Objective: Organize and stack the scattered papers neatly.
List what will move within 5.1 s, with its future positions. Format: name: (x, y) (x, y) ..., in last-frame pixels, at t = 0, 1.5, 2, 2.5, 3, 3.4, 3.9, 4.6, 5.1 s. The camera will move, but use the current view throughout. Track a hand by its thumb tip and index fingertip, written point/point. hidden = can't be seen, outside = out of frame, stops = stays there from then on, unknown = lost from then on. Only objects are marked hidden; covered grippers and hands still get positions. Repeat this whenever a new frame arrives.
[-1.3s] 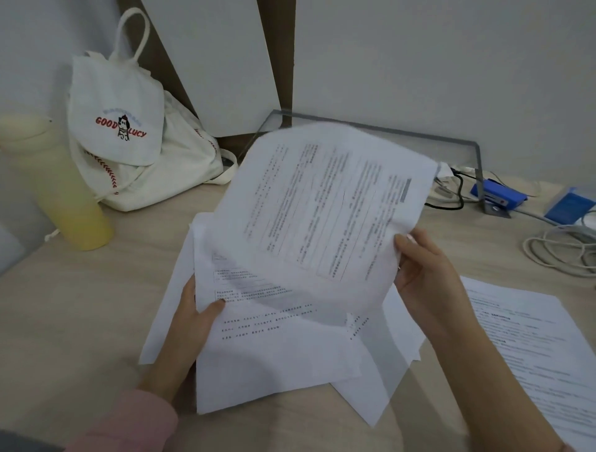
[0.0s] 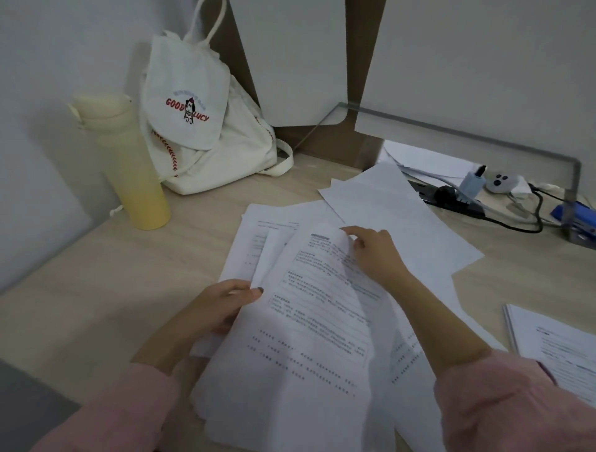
first bundle of printed papers: (279, 322) (285, 327) (303, 342) (305, 335) (304, 330) (310, 344) (273, 345) (272, 345) (301, 319)
printed sheet with text boxes: (307, 331) (285, 327) hidden hidden hidden hidden hidden hidden hidden
printed sheet with text boxes: hidden (435, 242) (308, 336) (307, 332) (307, 330) (310, 344) (264, 339) hidden hidden
densely printed sheet: (400, 219) (400, 219) (400, 219) (405, 231) (355, 211) (333, 204) (370, 332) (314, 336) (305, 323)
left hand: (262, 288)/(264, 290) (232, 307)/(227, 277) (261, 304)/(255, 282) (248, 306)/(242, 278) (250, 307)/(248, 283) (249, 308)/(246, 285) (238, 285)/(258, 286) (266, 299)/(265, 284) (252, 309)/(255, 281)
right hand: (362, 239)/(340, 228) (510, 252)/(503, 256) (372, 303)/(363, 297) (404, 285)/(410, 270) (420, 245)/(400, 238) (438, 255)/(424, 242) (454, 284)/(434, 279) (273, 225)/(259, 225) (349, 252)/(361, 232)

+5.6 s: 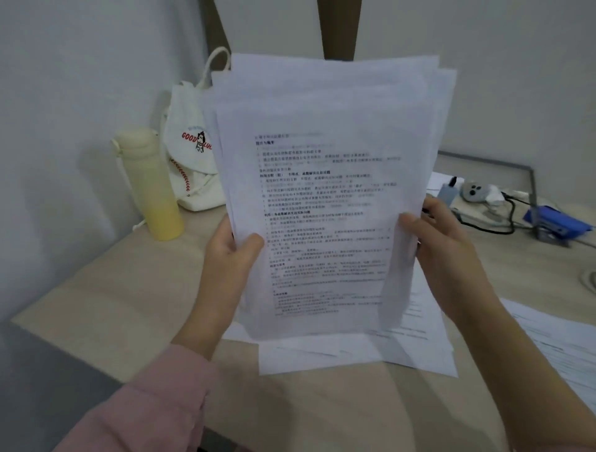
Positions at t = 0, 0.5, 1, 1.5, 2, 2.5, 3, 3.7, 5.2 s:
first bundle of printed papers: (326, 205) (347, 234) (437, 292) outside (581, 417) hidden hidden hidden hidden
densely printed sheet: (326, 219) (348, 234) (445, 295) outside outside hidden hidden hidden hidden
second bundle of printed papers: hidden hidden (271, 276) (271, 276) (271, 276) (271, 276) (275, 277) (270, 262) (277, 263)
printed sheet with text boxes: (361, 234) (361, 234) (361, 234) (361, 234) (361, 234) (361, 234) (365, 246) (394, 213) (303, 330)
left hand: (260, 238)/(269, 215) (289, 260)/(287, 229) (380, 277)/(376, 262) (546, 402)/(567, 381) (529, 381)/(531, 354) (347, 303)/(337, 280) (249, 297)/(214, 283) (236, 283)/(229, 278) (245, 281)/(247, 291)
right hand: (402, 214)/(396, 204) (403, 256)/(397, 233) (511, 310)/(498, 303) outside outside (430, 298)/(429, 276) (357, 283)/(367, 270) (430, 230)/(421, 224) (368, 260)/(368, 264)

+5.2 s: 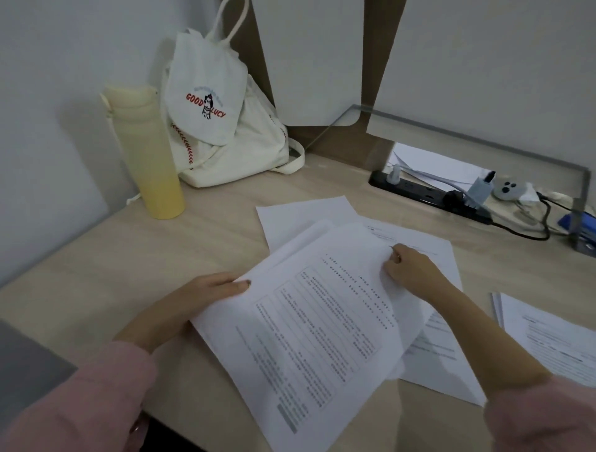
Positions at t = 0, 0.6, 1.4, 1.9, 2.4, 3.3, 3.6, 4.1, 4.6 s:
second bundle of printed papers: (289, 256) (301, 338) (274, 285) (256, 292) (293, 276) (284, 312) (257, 294) (248, 305) (281, 305)
printed sheet with text boxes: (312, 331) (302, 343) (275, 276) (256, 287) (294, 272) (285, 309) (259, 276) (246, 277) hidden
densely printed sheet: (303, 214) (303, 214) (303, 214) (339, 273) (471, 176) (343, 271) (365, 324) (333, 331) (285, 305)
left hand: (254, 280)/(255, 289) (256, 272)/(276, 266) (219, 274)/(223, 260) (200, 285)/(207, 273) (242, 276)/(252, 261) (236, 298)/(250, 281) (224, 301)/(241, 282) (230, 305)/(240, 300) (234, 292)/(237, 285)
right hand: (391, 262)/(392, 267) (328, 261)/(325, 245) (377, 266)/(385, 257) (387, 274)/(396, 266) (493, 204)/(485, 197) (385, 305)/(378, 305) (446, 289)/(430, 290) (396, 282)/(378, 250) (366, 267)/(361, 250)

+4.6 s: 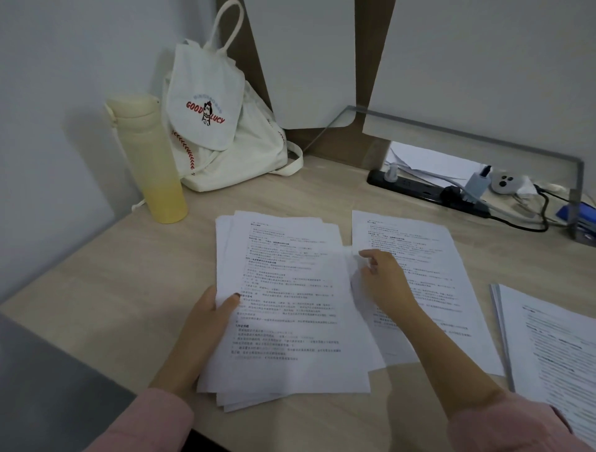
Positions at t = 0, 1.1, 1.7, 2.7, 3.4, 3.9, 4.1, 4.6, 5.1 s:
second bundle of printed papers: (284, 303) (272, 299) (266, 313) (285, 300) (282, 293) (245, 306) (292, 311) (300, 283) (344, 223)
densely printed sheet: (287, 300) (275, 296) hidden hidden hidden hidden hidden hidden hidden
densely printed sheet: (424, 284) (372, 298) (279, 312) (290, 304) (290, 299) hidden hidden hidden hidden
densely printed sheet: (377, 336) (377, 336) (377, 336) (401, 333) (435, 208) (330, 293) (309, 315) (305, 294) (347, 224)
left hand: (237, 290)/(241, 284) (225, 291)/(229, 288) (215, 271)/(234, 282) (228, 295)/(227, 286) (227, 294)/(227, 289) (216, 278)/(235, 290) (237, 284)/(241, 285) (249, 287)/(246, 261) (285, 238)/(280, 212)
right hand: (366, 263)/(361, 247) (362, 249)/(353, 252) (256, 264)/(248, 276) (356, 265)/(373, 264) (515, 198)/(514, 200) (389, 265)/(381, 265) (368, 275)/(360, 274) (351, 273)/(350, 258) (417, 241)/(411, 214)

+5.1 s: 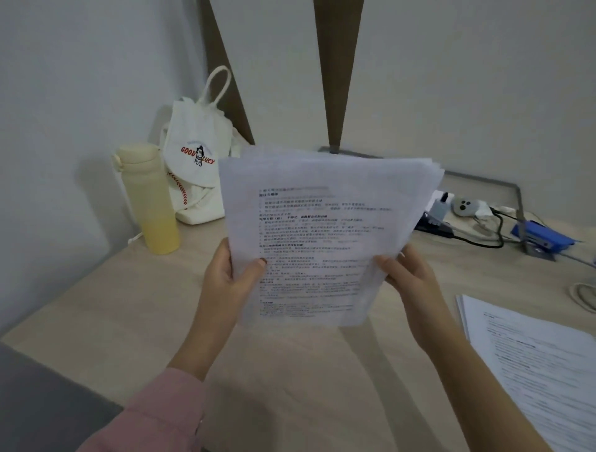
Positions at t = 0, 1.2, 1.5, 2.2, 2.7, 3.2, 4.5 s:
second bundle of printed papers: (317, 242) (344, 261) (419, 299) (564, 429) hidden hidden hidden
densely printed sheet: (317, 242) (356, 264) (441, 304) (580, 431) hidden hidden hidden
thick stack of printed papers: (540, 373) (540, 373) (540, 373) (540, 373) (551, 397) (398, 335) (460, 265)
left hand: (268, 257)/(262, 235) (295, 284)/(301, 266) (366, 302)/(369, 285) (516, 390)/(511, 355) (447, 353)/(457, 335) (336, 311)/(337, 300) (380, 265)/(377, 244)
right hand: (377, 255)/(372, 233) (390, 291)/(381, 270) (486, 314)/(482, 301) outside (575, 414)/(553, 399) (419, 331)/(410, 313) (473, 314)/(466, 293)

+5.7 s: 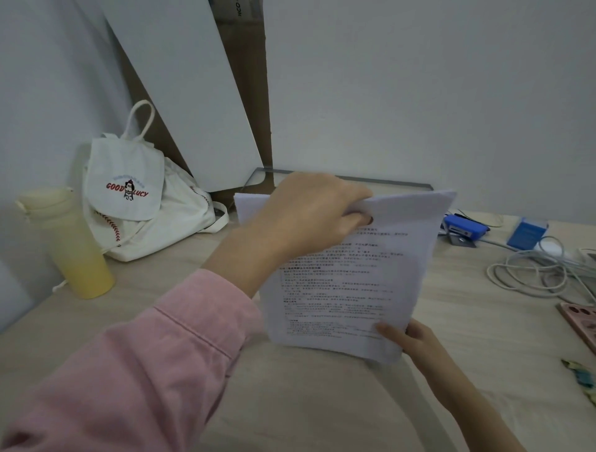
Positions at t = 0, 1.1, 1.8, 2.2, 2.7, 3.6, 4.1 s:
thick stack of printed papers: (340, 275) (329, 304) (329, 298) (334, 301) (347, 310) (342, 300) (333, 278)
left hand: (375, 203)/(364, 201) (245, 262)/(242, 251) (243, 260)/(226, 230) (252, 288)/(253, 266) (264, 306)/(270, 291) (260, 302)/(261, 295) (278, 257)/(280, 242)
right hand: (375, 324)/(370, 313) (408, 302)/(400, 284) (404, 298)/(394, 279) (415, 298)/(407, 278) (427, 319)/(412, 302) (401, 331)/(396, 307) (417, 331)/(407, 317)

